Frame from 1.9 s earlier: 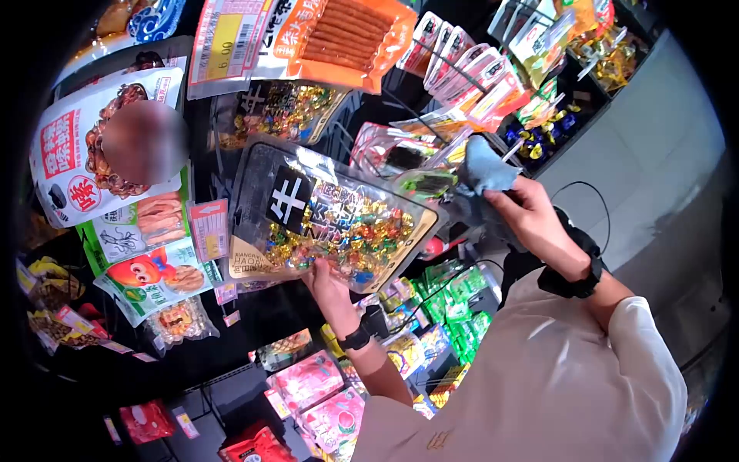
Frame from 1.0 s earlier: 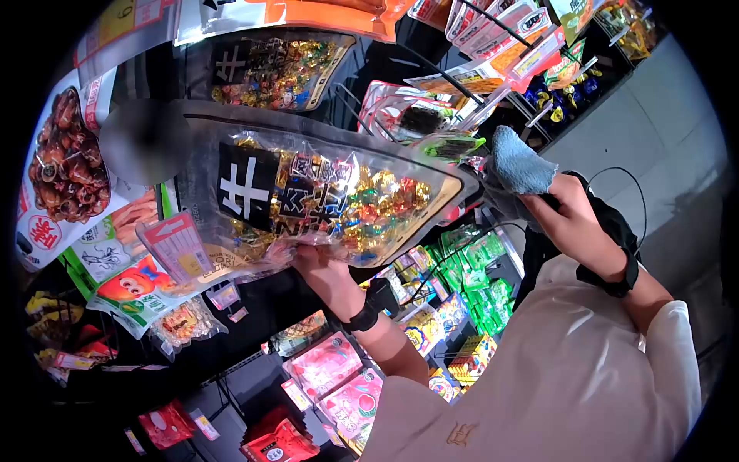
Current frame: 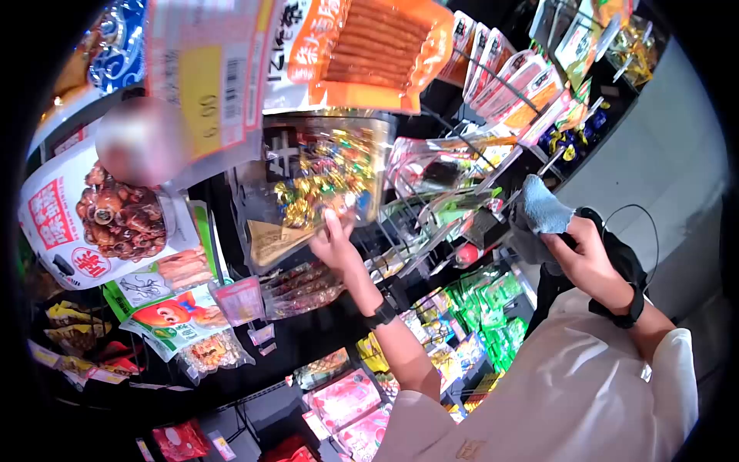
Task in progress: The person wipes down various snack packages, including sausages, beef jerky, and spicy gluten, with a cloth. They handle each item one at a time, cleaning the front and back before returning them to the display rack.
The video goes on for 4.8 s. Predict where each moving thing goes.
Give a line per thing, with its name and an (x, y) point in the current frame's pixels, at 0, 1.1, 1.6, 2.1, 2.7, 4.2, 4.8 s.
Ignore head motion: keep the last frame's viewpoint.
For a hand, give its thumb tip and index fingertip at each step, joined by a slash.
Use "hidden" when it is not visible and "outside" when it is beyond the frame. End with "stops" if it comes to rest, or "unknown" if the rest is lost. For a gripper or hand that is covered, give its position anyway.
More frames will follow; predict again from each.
clear bag of foil-wrapped beef cubes: (314, 182) (317, 162) stops
blue-grey cleaning cloth: (538, 217) (499, 284) (505, 297) (594, 307) (678, 282) (642, 374) (708, 230)
orange and white sausage pack: (352, 49) (352, 49) (352, 49) (352, 49) (346, 45) (387, 115) (295, 96)
left hand: (331, 215)/(322, 215) (457, 287)/(457, 280) (527, 338)/(526, 329) (415, 253)/(390, 206) (385, 90)/(359, 84) (353, 162)/(397, 145) (326, 116)/(307, 146)
right hand: (543, 232)/(535, 223) (518, 264)/(489, 257) (489, 297)/(476, 282) (616, 313)/(615, 212) (657, 277)/(663, 252) (641, 371)/(631, 338) (678, 217)/(680, 167)

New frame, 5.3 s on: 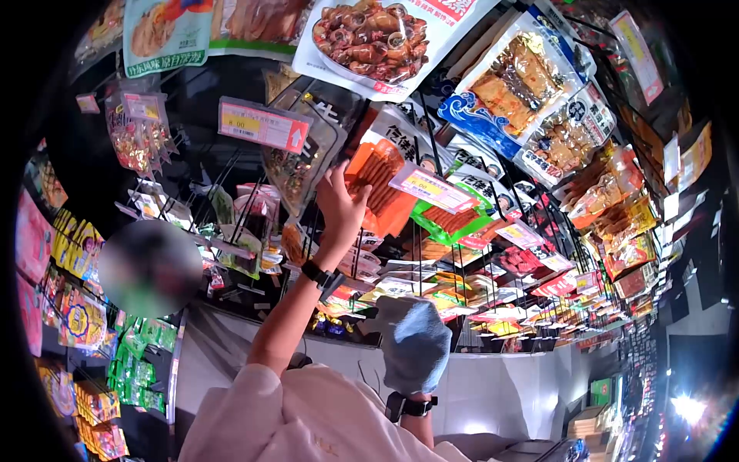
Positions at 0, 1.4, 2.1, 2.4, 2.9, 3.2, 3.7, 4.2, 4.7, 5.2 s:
blue-grey cleaning cloth: (413, 343) (348, 413) (400, 426) (268, 382) (239, 419) (265, 417) (278, 411) (278, 421) (276, 417) (283, 416)
orange and white sausage pack: (379, 176) (394, 180) (351, 367) (273, 364) (208, 345) (245, 344) (253, 349) (249, 361) (253, 351) (262, 351)
left hand: (367, 184)/(349, 165) (385, 208)/(380, 206) (305, 392)/(312, 380) (252, 396)/(246, 371) (200, 365)/(222, 353) (233, 369)/(254, 346) (254, 387)/(265, 356) (255, 403)/(270, 372) (255, 386)/(261, 352) (261, 384)/(264, 354)
right hand: (398, 333)/(410, 326) (321, 393)/(319, 386) (383, 403)/(396, 379) (253, 378)/(269, 351) (219, 409)/(228, 376) (243, 406)/(247, 383) (262, 407)/(274, 383) (262, 415)/(266, 397) (258, 408)/(268, 389) (264, 407)/(270, 390)

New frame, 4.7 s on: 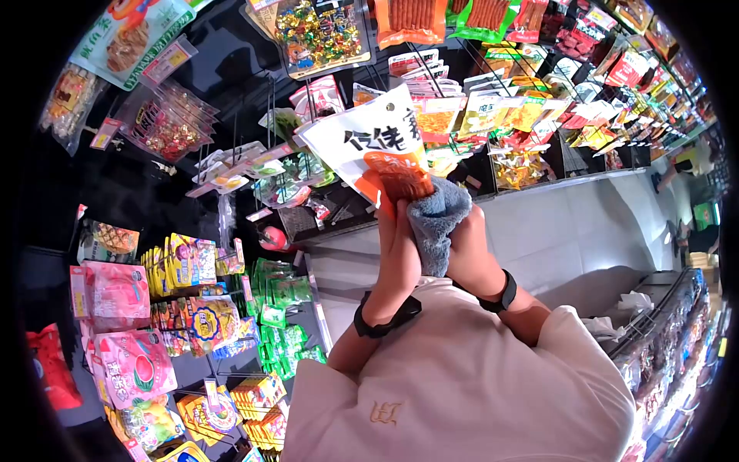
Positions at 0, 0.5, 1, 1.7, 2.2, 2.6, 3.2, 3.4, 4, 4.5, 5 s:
blue-grey cleaning cloth: (436, 219) (444, 218) (441, 217) (524, 186) (439, 239) (444, 204) (439, 169) (418, 209) (402, 211) (389, 217) (362, 229)
orange and white sausage pack: (381, 159) (389, 157) (370, 171) (352, 198) (358, 199) (379, 186) (381, 200) (372, 186) (344, 172) (321, 194) (290, 190)
left hand: (399, 197)/(390, 167) (405, 194)/(393, 167) (412, 200)/(403, 185) (373, 210)/(362, 194) (375, 209)/(374, 193) (399, 208)/(396, 193) (402, 208)/(400, 186) (399, 215)/(394, 186) (354, 251)/(397, 196) (310, 239)/(324, 187) (340, 212)/(362, 207)
right hand: (412, 218)/(415, 189) (419, 218)/(418, 192) (415, 210)/(411, 188) (565, 193)/(538, 166) (439, 237)/(422, 231) (437, 227)/(416, 199) (418, 239)/(400, 199) (414, 231)/(405, 201) (411, 268)/(387, 228) (402, 261)/(381, 218) (367, 303)/(333, 265)

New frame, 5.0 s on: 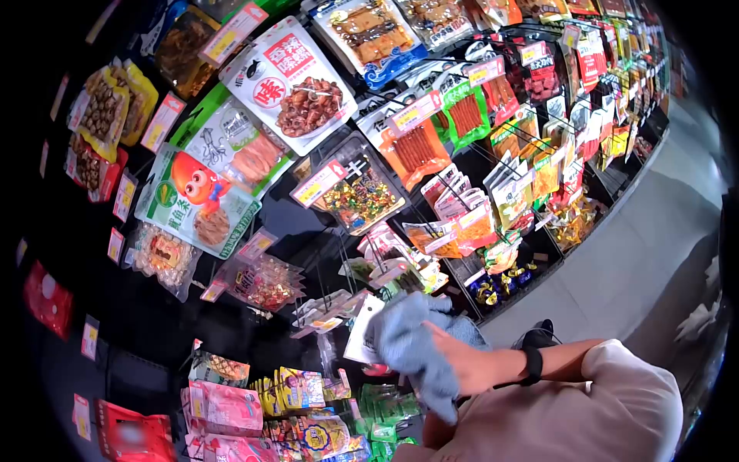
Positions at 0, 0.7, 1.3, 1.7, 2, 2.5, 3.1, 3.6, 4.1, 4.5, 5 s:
blue-grey cleaning cloth: (418, 344) (454, 261) (454, 177) (464, 170) (467, 164) (450, 161) (528, 159) (561, 161) (558, 181) (562, 177) (558, 182)
orange and white sausage pack: (369, 329) (419, 218) (420, 170) (427, 162) (432, 164) (416, 152) (413, 143) stops
left hand: (410, 335)/(424, 328) (392, 211)/(398, 216) (389, 168)/(397, 172) (398, 159)/(405, 164) (406, 164)/(408, 165) (387, 147)/(398, 161) (472, 132)/(468, 129) (467, 119)/(444, 111) (487, 119)/(480, 114) (490, 108)/(482, 104) (482, 117)/(475, 110)
right hand: (431, 390)/(405, 371) (446, 261)/(437, 254) (450, 175)/(448, 177) (457, 169)/(456, 168) (459, 163)/(459, 165) (445, 144)/(438, 145) (539, 147)/(520, 148) (570, 144)/(551, 139) (563, 175)/(551, 166) (559, 175)/(547, 164) (555, 184)/(544, 172)

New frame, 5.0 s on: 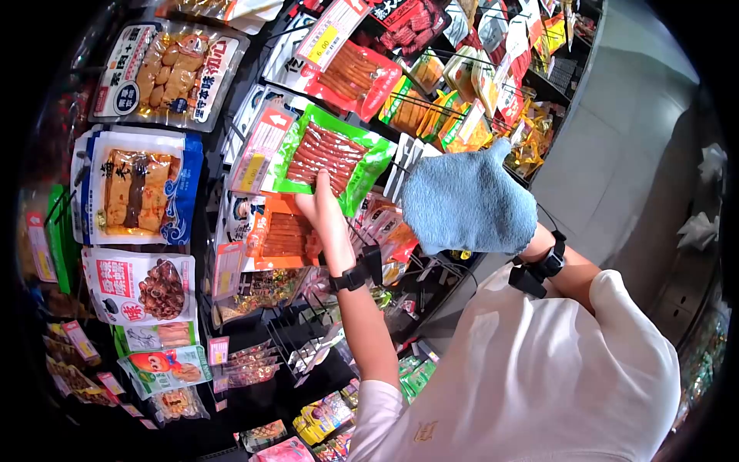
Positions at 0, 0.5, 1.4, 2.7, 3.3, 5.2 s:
blue-grey cleaning cloth: (469, 202) (469, 209) (496, 195) (444, 212) (408, 230) (410, 290)
green and white sausage pack: (314, 154) (320, 175) (373, 195) (411, 227) (358, 224) (347, 291)
left hand: (322, 167)/(312, 155) (331, 196)/(312, 179) (395, 221)/(385, 213) (416, 247)/(410, 239) (384, 254)/(386, 247) (384, 280)/(393, 267)
right hand: (464, 210)/(446, 189) (457, 225)/(436, 199) (552, 131)/(455, 143) (415, 226)/(402, 216) (391, 266)/(377, 251) (438, 345)/(402, 319)

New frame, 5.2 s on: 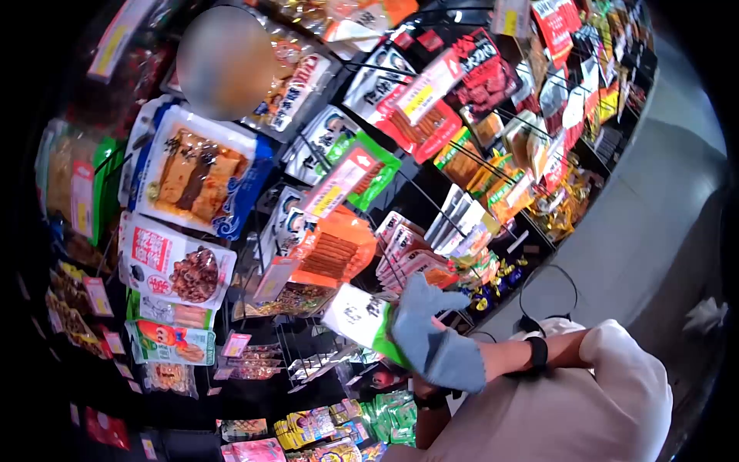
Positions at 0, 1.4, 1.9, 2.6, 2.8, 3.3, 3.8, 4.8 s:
blue-grey cleaning cloth: (434, 335) (428, 223) (443, 250) (469, 267) (484, 269) (459, 249) (413, 209) (396, 207)
green and white sausage pack: (375, 323) (387, 215) (389, 213) (411, 217) (418, 218) (403, 211) (372, 210) (343, 184)
left hand: (412, 321)/(422, 311) (378, 244)/(394, 244) (347, 237)/(357, 230) (366, 239)/(372, 235) (365, 235)/(371, 232) (359, 232)/(358, 223) (348, 227)/(351, 218) (337, 216)/(347, 207)
right hand: (446, 387)/(423, 360) (410, 263)/(399, 245) (437, 237)/(448, 249) (473, 263)/(460, 266) (472, 279)/(462, 278) (449, 247)/(438, 247) (398, 215)/(396, 200) (385, 254)/(380, 230)

